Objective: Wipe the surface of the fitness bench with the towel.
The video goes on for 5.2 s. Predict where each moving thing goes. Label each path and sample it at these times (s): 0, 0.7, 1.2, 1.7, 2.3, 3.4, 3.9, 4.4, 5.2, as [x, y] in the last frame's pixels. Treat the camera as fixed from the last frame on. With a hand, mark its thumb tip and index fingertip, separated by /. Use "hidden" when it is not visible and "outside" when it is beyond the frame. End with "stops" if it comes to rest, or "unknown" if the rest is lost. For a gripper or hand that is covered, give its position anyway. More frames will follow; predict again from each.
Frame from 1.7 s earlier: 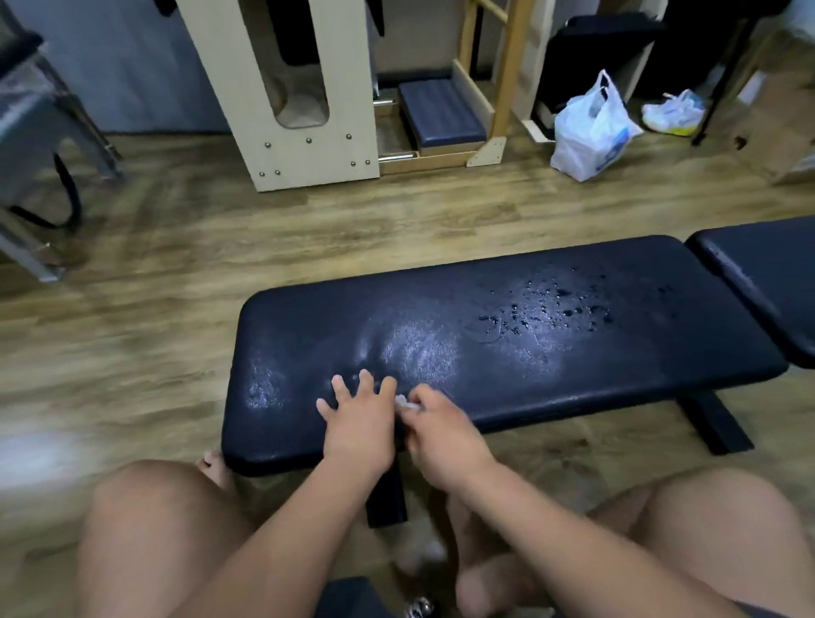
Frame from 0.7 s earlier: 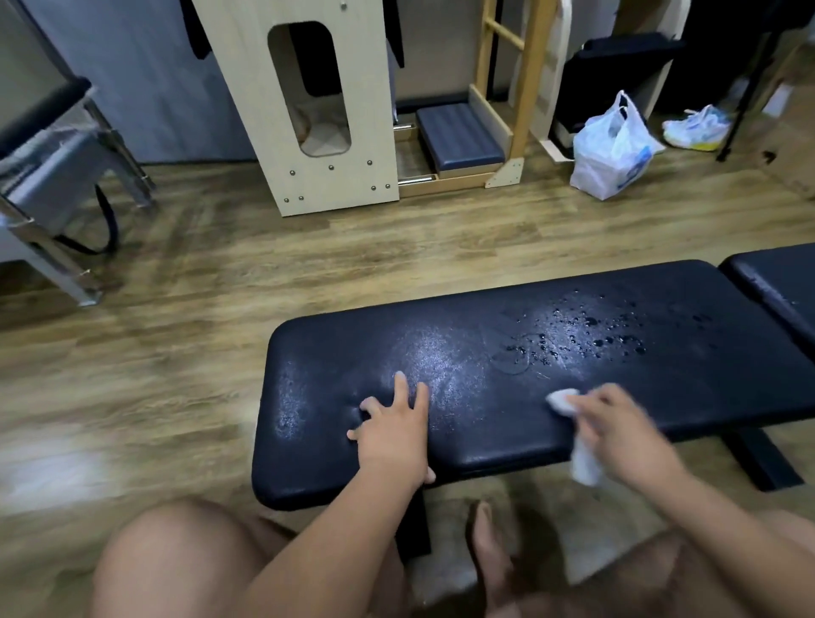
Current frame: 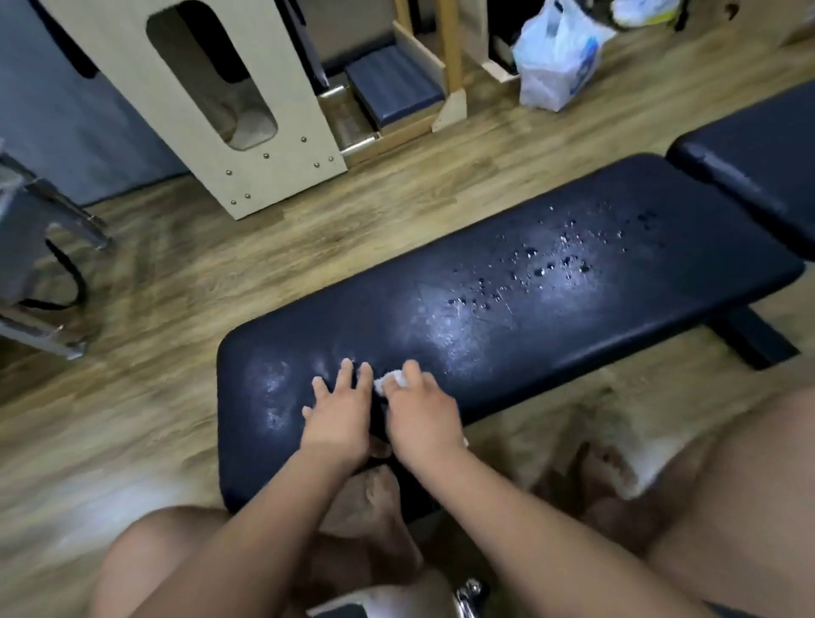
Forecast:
small white towel: [392, 384] [537, 334] [443, 376] [627, 304] [649, 300] [444, 375] [710, 239] [657, 285] [591, 326]
left hand: [383, 447]/[363, 364] [382, 464]/[364, 371] [430, 431]/[388, 332] [425, 430]/[385, 327] [424, 430]/[383, 326] [424, 433]/[383, 326] [422, 431]/[380, 322] stops
right hand: [391, 399]/[383, 384] [546, 327]/[543, 322] [439, 376]/[444, 378] [604, 297]/[605, 295] [631, 284]/[637, 281] [454, 381]/[454, 379] [703, 255]/[712, 260] [654, 271]/[642, 262] [586, 311]/[583, 302]

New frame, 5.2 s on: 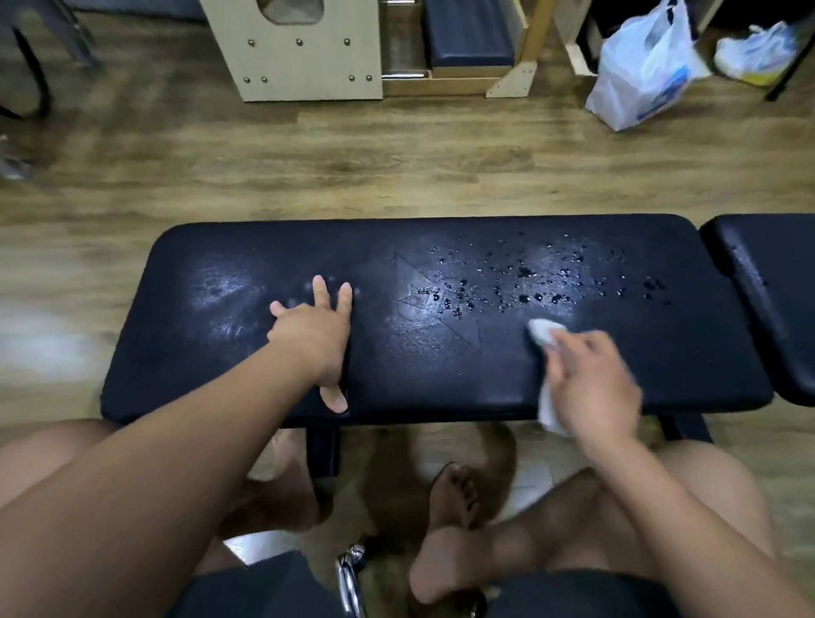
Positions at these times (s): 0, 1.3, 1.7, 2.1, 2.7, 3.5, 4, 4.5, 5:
small white towel: [550, 370] [400, 264] [413, 328] [409, 228] [433, 293] [470, 316] [461, 345] [442, 444] [438, 499]
left hand: [339, 406]/[345, 276] [354, 345]/[328, 306] [353, 345]/[326, 306] [351, 344]/[326, 306] [350, 346]/[325, 307] [350, 343]/[325, 306] [351, 345]/[326, 307] [350, 351]/[345, 327] [449, 501]/[438, 490]
right hand: [552, 353]/[553, 343] [400, 251]/[411, 254] [408, 281]/[418, 281] [410, 203]/[421, 206] [434, 252]/[438, 250] [474, 282]/[478, 275] [468, 311]/[477, 317] [477, 427]/[474, 433] [479, 458]/[458, 430]

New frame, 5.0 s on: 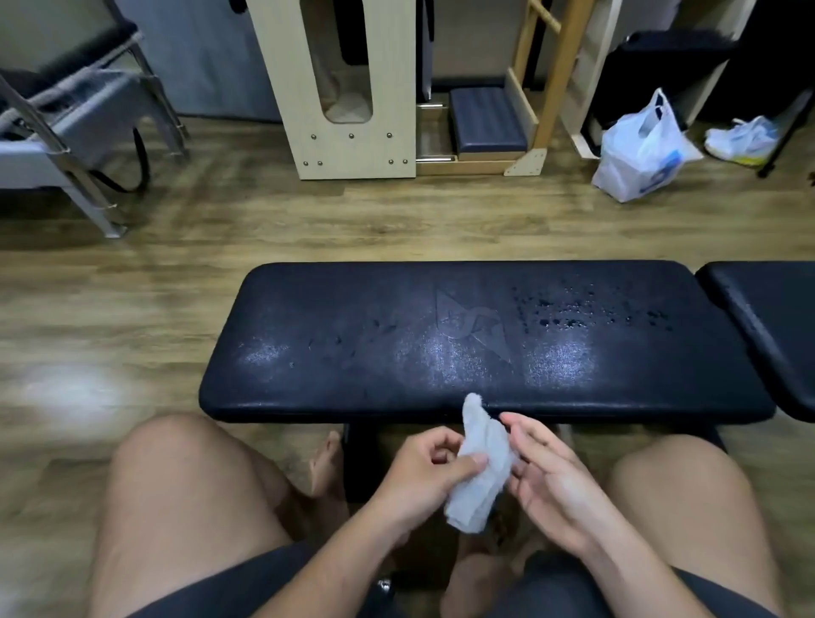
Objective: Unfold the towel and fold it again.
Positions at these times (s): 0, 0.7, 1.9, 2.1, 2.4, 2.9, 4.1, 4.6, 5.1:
small white towel: [480, 466] [488, 434] [461, 453] [460, 451] [450, 431] [489, 469] [453, 127] [470, 395] [456, 467]
left hand: [490, 463]/[479, 462] [490, 450]/[478, 435] [409, 417]/[418, 427] [421, 412]/[421, 432] [401, 405]/[397, 419] [457, 456]/[470, 465] [370, 242]/[355, 241] [351, 344]/[380, 342] [429, 450]/[423, 437]
right hand: [514, 429]/[494, 415] [489, 434]/[480, 439] [493, 445]/[483, 440] [492, 433]/[480, 429] [514, 432]/[519, 429] [531, 390]/[483, 402] [508, 236]/[513, 232] [523, 343]/[482, 355] [493, 431]/[459, 445]

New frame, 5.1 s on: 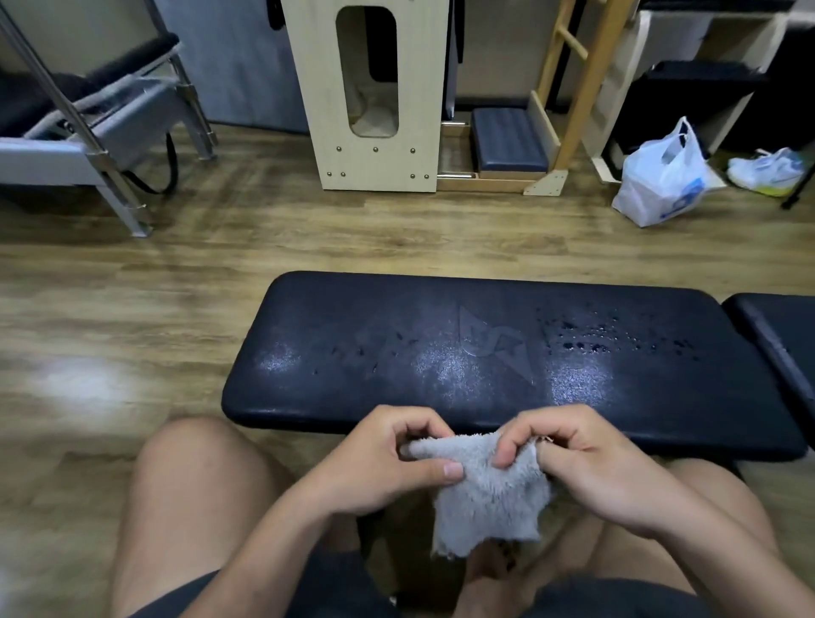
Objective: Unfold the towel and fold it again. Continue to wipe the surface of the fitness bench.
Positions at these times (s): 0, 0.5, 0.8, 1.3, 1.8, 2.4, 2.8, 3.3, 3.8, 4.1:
small white towel: [488, 491] [475, 388] [470, 386] [461, 339] [441, 391] [331, 379] [290, 316] [479, 329] [454, 393] [646, 410]
left hand: [460, 471]/[453, 457] [445, 365]/[443, 338] [374, 371]/[364, 351] [348, 366]/[336, 335] [278, 341]/[275, 331] [256, 353]/[259, 332] [249, 355]/[248, 331] [362, 382]/[356, 344] [428, 379]/[419, 335] [489, 413]/[478, 339]
right hand: [525, 456]/[493, 469] [530, 364]/[510, 332] [438, 381]/[443, 347] [430, 339]/[438, 307] [435, 404]/[439, 367] [288, 394]/[292, 348] [260, 322]/[262, 298] [451, 326]/[464, 300] [423, 405]/[422, 369] [627, 414]/[626, 390]

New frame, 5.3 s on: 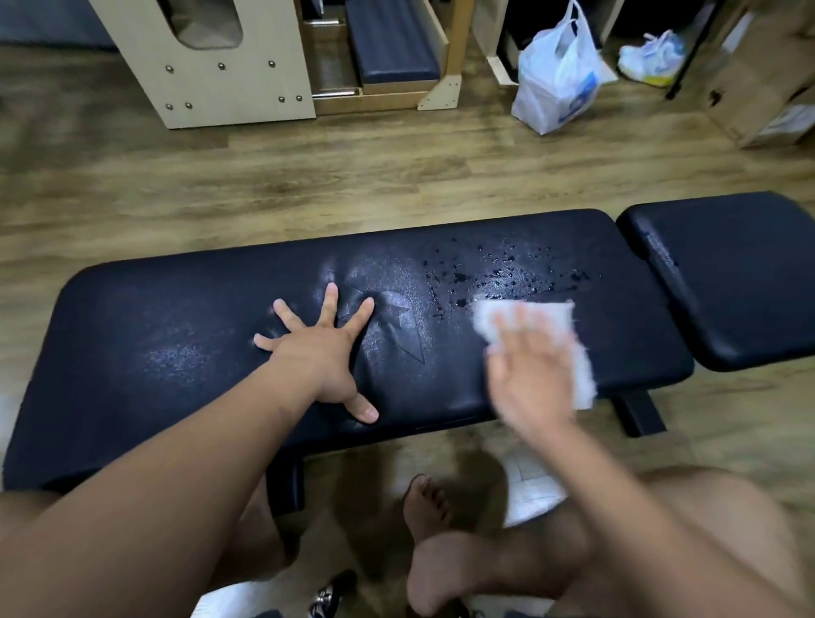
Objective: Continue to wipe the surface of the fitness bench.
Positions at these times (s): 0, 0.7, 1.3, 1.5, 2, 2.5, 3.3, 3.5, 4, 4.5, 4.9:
small white towel: [535, 353] [558, 328] [640, 289] [454, 326] [611, 290] [558, 255] [591, 222] [507, 229] [536, 232] [612, 239] [600, 218]
right hand: [496, 349]/[505, 323] [503, 321]/[507, 298] [604, 286]/[611, 282] [409, 331]/[418, 296] [582, 268]/[592, 268] [552, 268]/[559, 258] [573, 226]/[576, 228] [473, 241]/[474, 234] [523, 234]/[527, 215] [594, 235]/[620, 256] [563, 209]/[586, 219]

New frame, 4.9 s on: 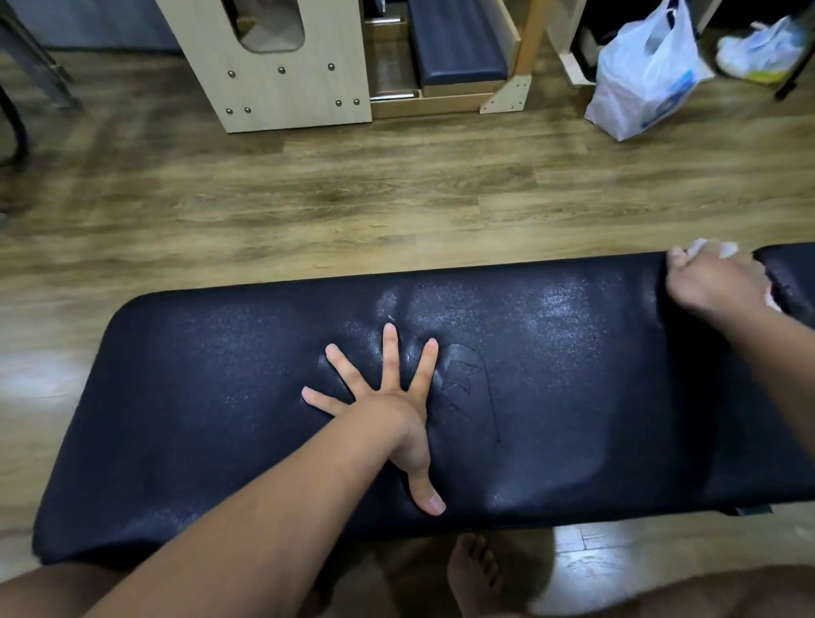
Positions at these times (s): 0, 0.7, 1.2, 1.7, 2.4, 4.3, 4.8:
small white towel: [726, 265] [693, 266] [458, 294] [714, 264] [498, 281] [89, 393] [50, 455]
right hand: [676, 251]/[702, 262] [675, 265]/[681, 257] [419, 294]/[424, 275] [700, 253]/[693, 258] [487, 296]/[477, 267] [41, 411]/[72, 408] outside/[23, 509]

